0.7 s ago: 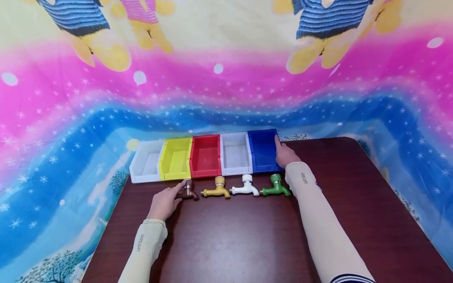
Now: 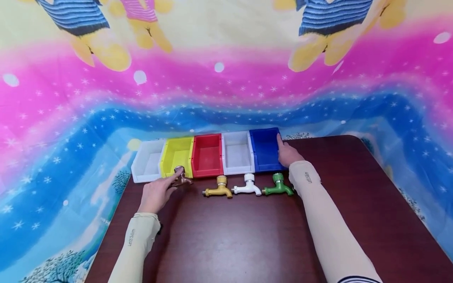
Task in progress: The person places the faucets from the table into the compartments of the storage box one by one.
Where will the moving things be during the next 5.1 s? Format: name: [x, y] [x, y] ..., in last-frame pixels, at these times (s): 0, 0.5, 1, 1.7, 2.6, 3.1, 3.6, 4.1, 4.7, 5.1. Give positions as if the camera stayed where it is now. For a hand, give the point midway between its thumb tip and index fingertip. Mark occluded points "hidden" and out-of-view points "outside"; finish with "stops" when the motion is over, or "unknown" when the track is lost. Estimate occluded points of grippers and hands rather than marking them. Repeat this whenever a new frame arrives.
brown faucet: [180, 178] [167, 162] [151, 156] [148, 158] [151, 159] stops
left hand: [181, 180] [167, 165] [154, 159] [149, 161] [156, 160] stops

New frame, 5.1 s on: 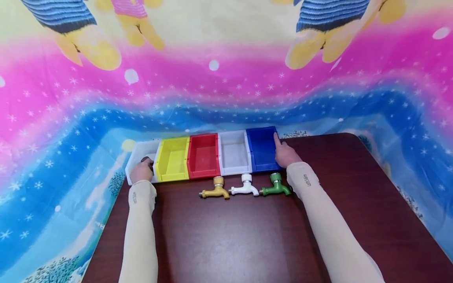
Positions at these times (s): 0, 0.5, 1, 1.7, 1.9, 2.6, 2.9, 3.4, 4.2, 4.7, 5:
yellow faucet: [218, 190] [218, 190] [218, 190] [218, 190] [218, 190] [218, 190] [219, 189] [221, 190] [203, 161] [186, 149] [181, 149]
left hand: [152, 164] [152, 163] [152, 164] [150, 161] [161, 153] [225, 191] [224, 194] [224, 192] [209, 169] [193, 156] [188, 153]

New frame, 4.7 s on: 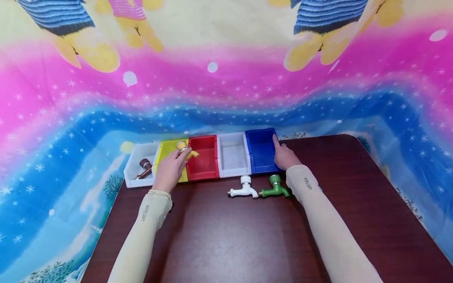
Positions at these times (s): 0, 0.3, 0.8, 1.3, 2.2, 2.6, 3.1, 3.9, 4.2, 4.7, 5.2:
yellow faucet: [185, 151] [179, 151] [178, 154] [174, 154] [171, 157] [171, 157] [171, 159] [172, 160] stops
left hand: [192, 158] [186, 155] [184, 156] [181, 156] [176, 157] [178, 159] [178, 161] stops

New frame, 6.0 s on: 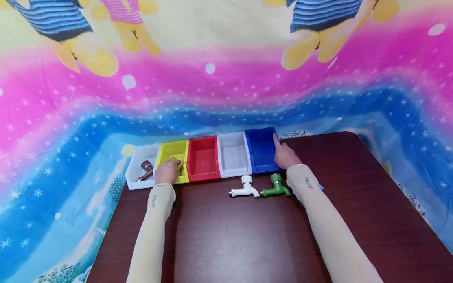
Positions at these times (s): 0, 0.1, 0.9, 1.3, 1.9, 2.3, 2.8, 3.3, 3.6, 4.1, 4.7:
white faucet: [246, 189] [246, 189] [246, 189] [246, 189] [246, 189] [246, 189] [246, 189] [247, 187] [248, 187] [245, 187] [233, 168]
left hand: [180, 164] [181, 164] [183, 164] [183, 164] [181, 165] [188, 151] [237, 179] [249, 194] [250, 191] [247, 189] [234, 175]

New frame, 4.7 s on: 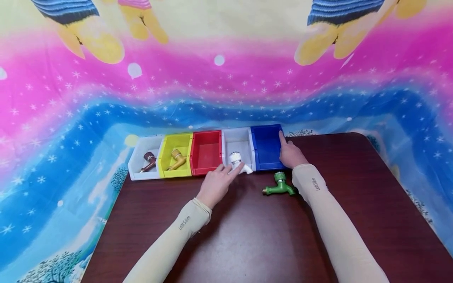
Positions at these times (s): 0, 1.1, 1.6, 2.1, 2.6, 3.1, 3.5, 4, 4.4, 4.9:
white faucet: [238, 164] [204, 147] [204, 147] [204, 149] [205, 150] [205, 150] stops
left hand: [239, 172] [209, 152] [210, 153] [209, 153] [209, 155] stops

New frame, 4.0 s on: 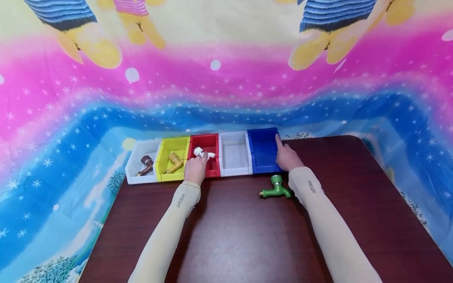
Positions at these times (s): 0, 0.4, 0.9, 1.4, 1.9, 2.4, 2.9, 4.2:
left hand: [206, 159] [208, 160] [208, 161] [209, 162] [209, 162] [210, 163] [211, 161] [197, 150]

